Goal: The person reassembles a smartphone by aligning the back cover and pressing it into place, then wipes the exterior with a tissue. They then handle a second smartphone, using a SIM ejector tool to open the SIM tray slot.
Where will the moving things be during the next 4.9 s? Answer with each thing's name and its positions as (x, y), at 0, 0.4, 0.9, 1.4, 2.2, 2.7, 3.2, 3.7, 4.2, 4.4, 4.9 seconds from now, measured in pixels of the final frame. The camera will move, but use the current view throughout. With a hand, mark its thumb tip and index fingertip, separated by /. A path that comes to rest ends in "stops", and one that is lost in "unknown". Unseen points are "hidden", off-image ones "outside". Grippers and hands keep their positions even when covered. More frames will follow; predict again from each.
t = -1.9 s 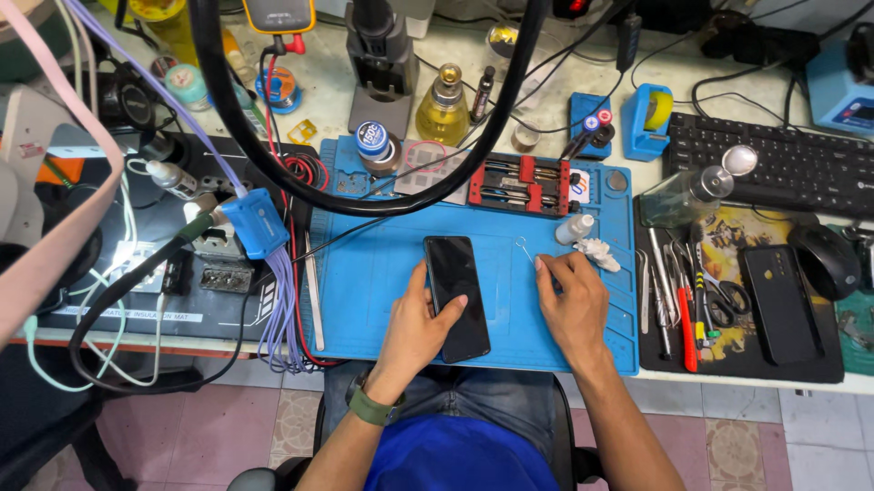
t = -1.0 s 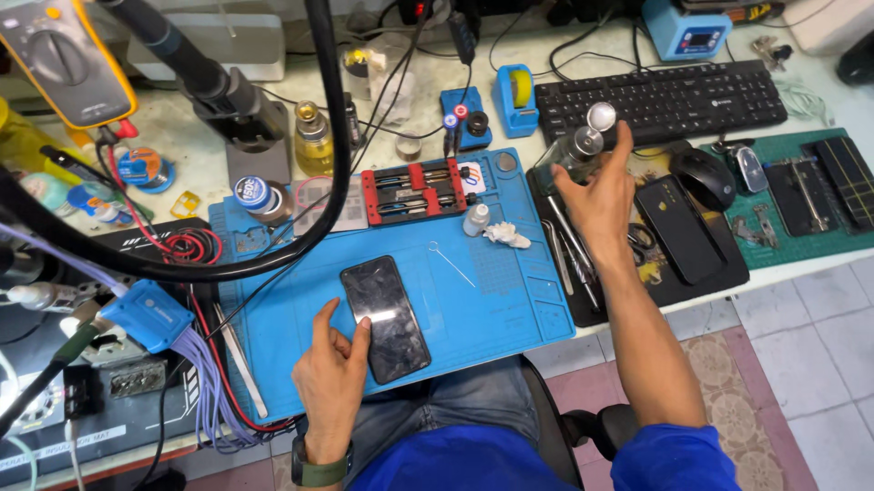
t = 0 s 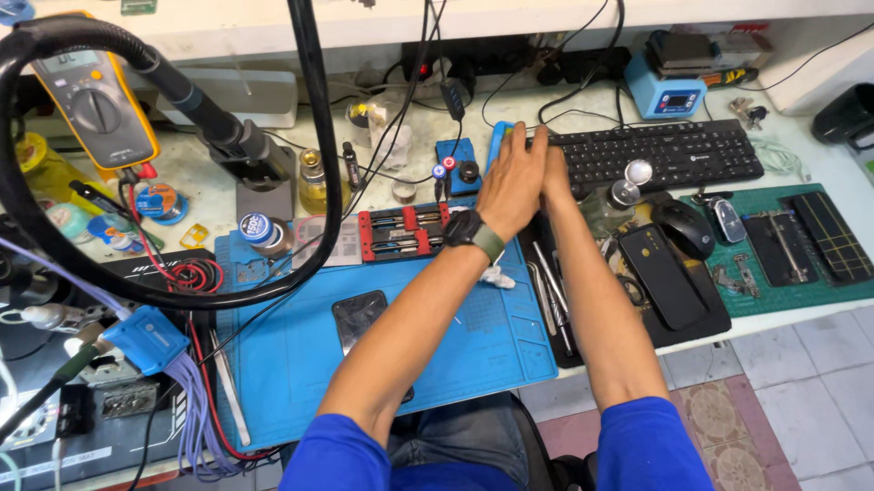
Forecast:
black smartphone: (369, 341) (369, 341) (369, 341) (369, 341) (369, 341) (369, 341) (370, 344) (376, 360) (381, 370) stops
small piece of clear tape: hidden hidden hidden (515, 183) (515, 195) (528, 223) (428, 318) (430, 348) (411, 368) stops
left hand: (526, 178)/(541, 125) (507, 190)/(522, 129) (504, 191)/(518, 120) (502, 199)/(522, 126) (503, 195)/(521, 122) (494, 189)/(513, 150) (401, 352)/(343, 311) (378, 358)/(357, 309) (392, 372)/(364, 311) stops
right hand: (523, 150)/(520, 158) (518, 165)/(519, 172) (521, 170)/(517, 175) (516, 183)/(521, 187) (520, 188)/(530, 192) (530, 224)/(528, 226) (433, 319)/(432, 319) (436, 344)/(434, 349) (419, 360)/(416, 363) stops

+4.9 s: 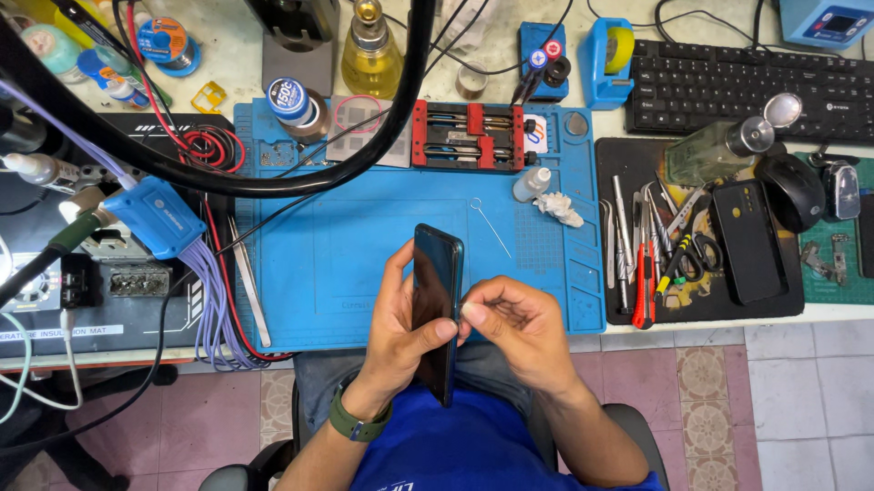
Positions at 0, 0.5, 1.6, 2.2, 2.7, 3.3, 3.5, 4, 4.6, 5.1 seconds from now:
black smartphone: (437, 314) (438, 320) (426, 332) (430, 337) (452, 305) (444, 299) (406, 278) (418, 278) (409, 264) (409, 264)
small piece of clear tape: (462, 312) (454, 319) (427, 325) (420, 318) hidden hidden hidden hidden hidden hidden
left hand: (454, 325)/(425, 235) (447, 322)/(438, 245) (408, 308)/(460, 282) (404, 298)/(459, 320) (455, 315)/(386, 252) (441, 307)/(385, 249) (408, 272)/(374, 230) (426, 270)/(387, 244) (653, 66)/(669, 34) (631, 65)/(656, 38)
right hand: (474, 311)/(465, 311) (465, 317)/(458, 315) (430, 311)/(453, 243) (419, 312)/(452, 232) (483, 302)/(483, 271) (475, 291)/(471, 288) (507, 287)/(503, 287) (646, 108)/(648, 94) (633, 74)/(632, 78) (634, 80)/(630, 90)

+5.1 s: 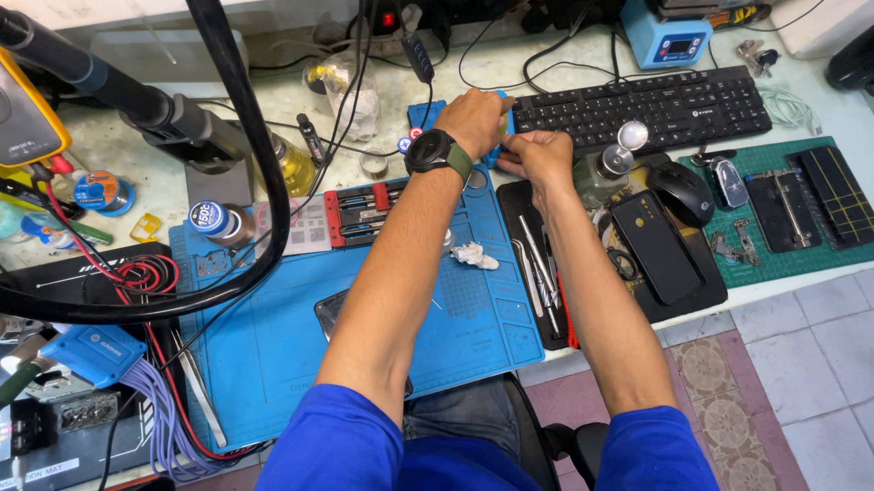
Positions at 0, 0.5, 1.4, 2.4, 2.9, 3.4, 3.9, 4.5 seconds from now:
black smartphone: (355, 341) (355, 341) (355, 341) (385, 338) (367, 384) (371, 380) stops
small piece of clear tape: hidden hidden (512, 171) (436, 323) (358, 388) (346, 384) (350, 384) (359, 384)
left hand: (496, 125)/(510, 100) (494, 133)/(506, 103) (502, 136)/(509, 104) (362, 377)/(293, 324) (326, 399)/(331, 380) (353, 388)/(339, 384) (356, 391)/(356, 398) (355, 391)/(364, 389)
right hand: (506, 135)/(506, 143) (505, 140)/(510, 152) (514, 162)/(516, 163) (439, 322)/(439, 319) (362, 391)/(369, 383) (353, 383)/(356, 375) (350, 382)/(355, 376) (363, 365)/(362, 342)

